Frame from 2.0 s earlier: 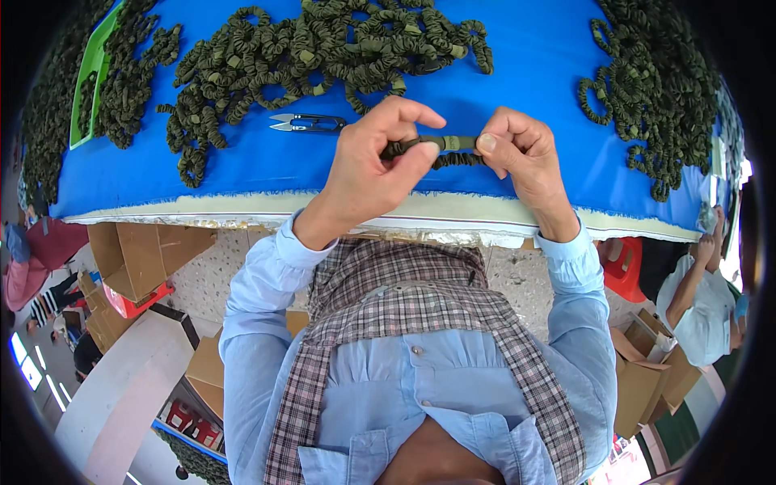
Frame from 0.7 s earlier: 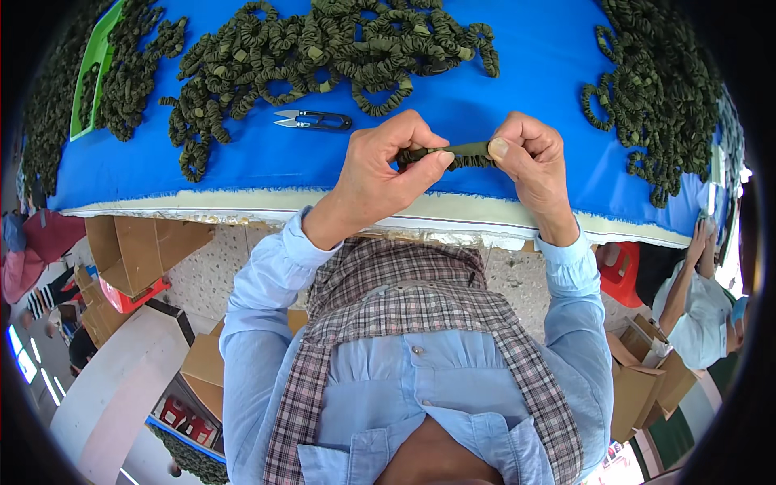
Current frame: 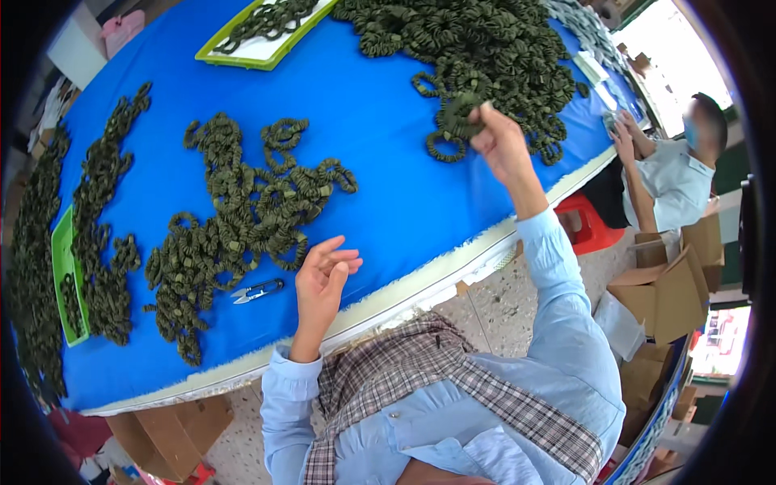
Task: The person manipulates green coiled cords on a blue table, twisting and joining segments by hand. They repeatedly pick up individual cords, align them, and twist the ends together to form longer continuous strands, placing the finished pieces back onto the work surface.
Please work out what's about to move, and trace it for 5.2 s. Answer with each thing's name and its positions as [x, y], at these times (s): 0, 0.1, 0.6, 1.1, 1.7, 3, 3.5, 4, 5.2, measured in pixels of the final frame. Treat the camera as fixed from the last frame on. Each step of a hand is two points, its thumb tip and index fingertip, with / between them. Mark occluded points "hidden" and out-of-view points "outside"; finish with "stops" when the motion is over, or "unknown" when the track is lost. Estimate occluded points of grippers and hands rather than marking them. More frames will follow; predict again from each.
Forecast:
green ruched cord loop: [284, 133] [284, 133] [281, 135] [295, 194] [326, 233] [334, 251] [328, 255] [330, 262] [330, 265]
left hand: [345, 260]/[343, 238] [347, 263]/[346, 243] [349, 263]/[350, 246] [285, 229]/[268, 204] [300, 228]/[305, 219] [352, 240]/[343, 233] [321, 266]/[318, 257] [350, 259]/[338, 244] [332, 266]/[328, 259]
right hand: [490, 104]/[476, 117] [507, 90]/[490, 95] [309, 127]/[301, 118] [329, 176]/[320, 178] [346, 203]/[339, 210] [357, 221]/[362, 224] [359, 220]/[366, 219] [347, 235]/[358, 248] [359, 231]/[365, 241]

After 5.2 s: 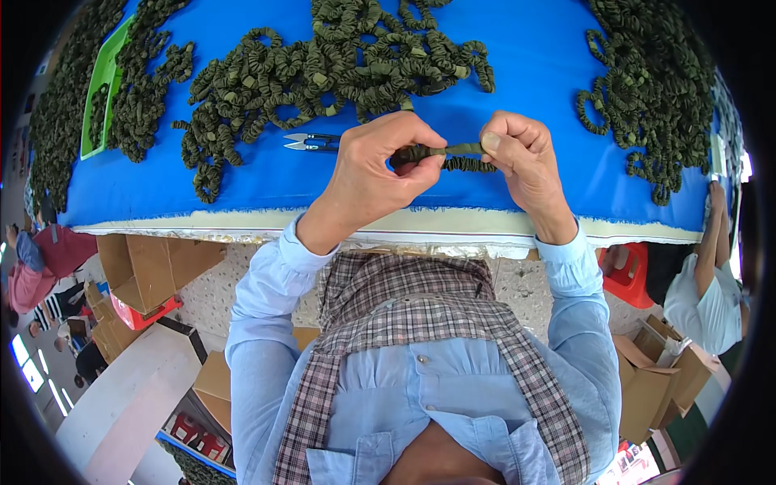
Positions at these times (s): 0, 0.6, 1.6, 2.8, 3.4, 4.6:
left hand: [436, 157]/[436, 147] [426, 165]/[439, 136] [464, 157]/[465, 135] [459, 156]/[450, 125] [455, 151]/[441, 131] [442, 144]/[439, 127]
right hand: [487, 137]/[488, 151] [470, 149]/[472, 157] [464, 145]/[469, 154] [469, 131]/[467, 141] [471, 123]/[461, 138] [460, 119]/[457, 137]

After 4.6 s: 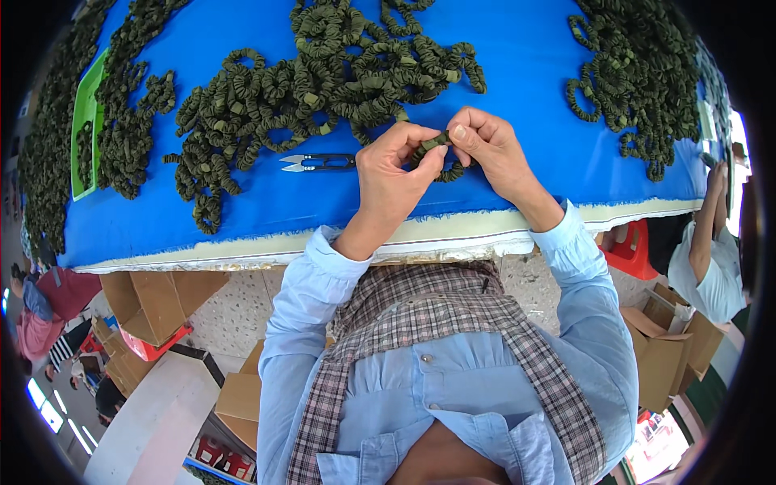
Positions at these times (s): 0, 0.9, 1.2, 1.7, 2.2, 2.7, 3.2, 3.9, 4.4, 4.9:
green ruched cord loop: [439, 156] [559, 79] [608, 49] hidden hidden hidden hidden hidden hidden hidden
green ruched cord loop: [468, 67] [468, 67] [468, 67] [466, 60] [448, 125] [444, 131] [440, 135] [436, 156] [447, 158] [448, 157]
left hand: [439, 151]/[435, 135] [432, 138]/[438, 123] [436, 142]/[439, 127] [436, 144]/[441, 131] [445, 138]/[432, 104] [447, 144]/[438, 121] [452, 149]/[448, 132] [441, 141]/[429, 118] [436, 140]/[424, 115] [416, 172]/[412, 158]
right hand: [455, 126]/[453, 143] [587, 81]/[577, 70] [621, 40]/[620, 34] [478, 58]/[476, 49] [473, 132]/[463, 118] [472, 135]/[452, 131] [470, 130]/[454, 140] [454, 150]/[448, 143] [452, 153]/[448, 131] [479, 108]/[488, 100]

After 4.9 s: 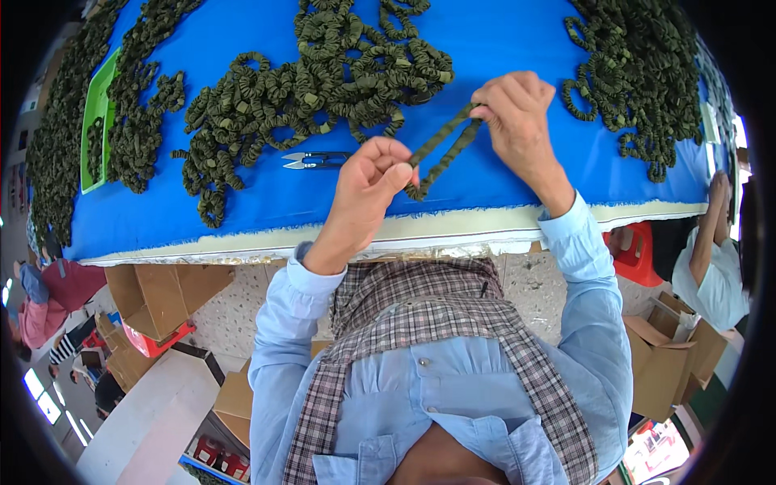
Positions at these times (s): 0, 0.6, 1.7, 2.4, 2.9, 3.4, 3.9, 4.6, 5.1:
green ruched cord loop: [441, 152] [424, 153] [423, 155] [398, 139] [413, 149] [411, 143] [409, 149] [407, 148] [414, 154]
left hand: [410, 166]/[408, 154] [426, 144]/[415, 126] [406, 160]/[407, 152] [385, 151]/[389, 139] [414, 155]/[406, 129] [414, 144]/[407, 120] [416, 140]/[409, 130] [403, 134]/[400, 127] [413, 142]/[426, 128]
right hand: [473, 105]/[482, 98] [439, 147]/[441, 133] [438, 141]/[440, 133] [434, 140]/[425, 129] [434, 158]/[428, 124] [435, 158]/[434, 151] [434, 161]/[432, 154] [431, 158]/[436, 153] [434, 154]/[439, 151]

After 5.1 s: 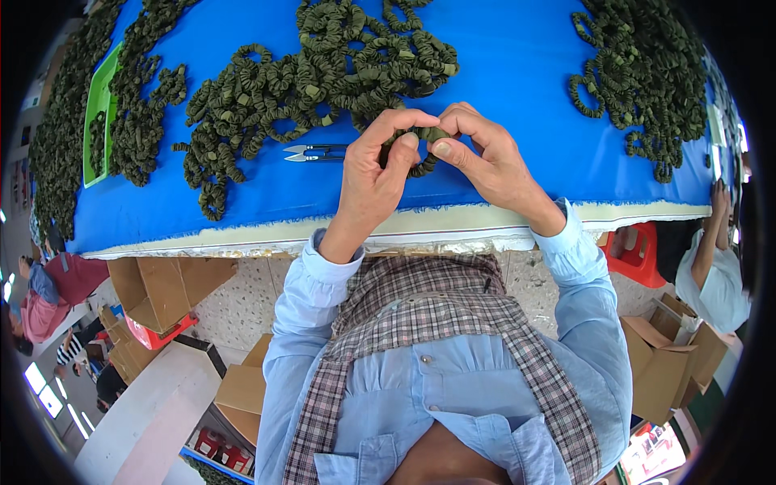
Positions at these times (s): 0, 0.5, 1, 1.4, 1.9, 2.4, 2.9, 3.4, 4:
left hand: [416, 135]/[429, 122] [413, 140]/[436, 128] [422, 134]/[424, 130] [424, 138]/[423, 132] [422, 140]/[421, 136] [424, 139]/[421, 135] [406, 135]/[419, 121] [399, 143]/[406, 121] [401, 129]/[404, 122]
right hand: [437, 149]/[443, 145] [437, 146]/[446, 149] [435, 152]/[437, 144] [438, 150]/[438, 147] [434, 155]/[438, 151] [430, 157]/[436, 158] [438, 144]/[434, 141] [444, 129]/[435, 130] [452, 130]/[445, 142]

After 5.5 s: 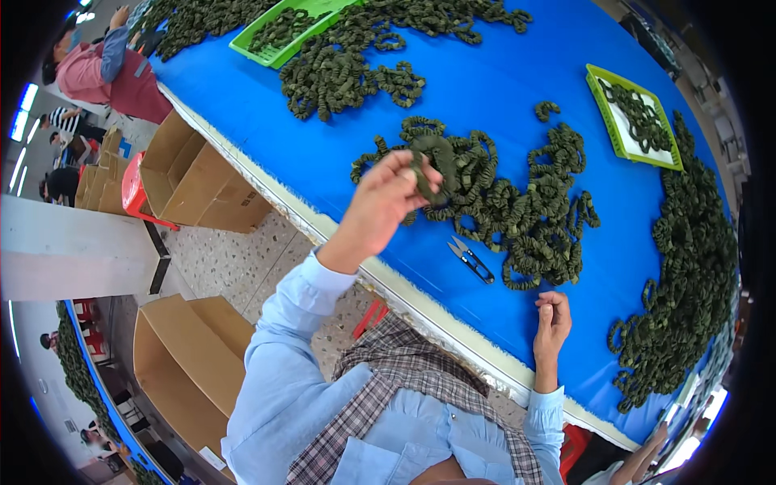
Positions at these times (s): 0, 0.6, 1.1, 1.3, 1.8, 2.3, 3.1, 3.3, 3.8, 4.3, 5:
green ruched cord loop: hidden hidden [569, 261] [569, 261] [562, 269] [543, 303] [540, 297] [539, 296] [536, 307] [538, 321] [526, 331]
left hand: [412, 171]/[422, 162] [320, 37]/[324, 40] [462, 198]/[468, 178] [486, 279]/[499, 268] [481, 288]/[489, 276] [542, 302]/[545, 284] [532, 294]/[535, 283] [530, 292]/[533, 282] [534, 303]/[535, 292] [541, 320]/[541, 303] [541, 324]/[537, 313]
right hand: [546, 302]/[542, 298] [537, 300]/[538, 299] [541, 298]/[539, 296] [553, 302]/[549, 301] [563, 281]/[564, 283] [555, 313]/[550, 310] [549, 324]/[546, 312] [548, 322]/[545, 311] [561, 312]/[557, 299] [562, 321]/[552, 321] [537, 333]/[544, 325]

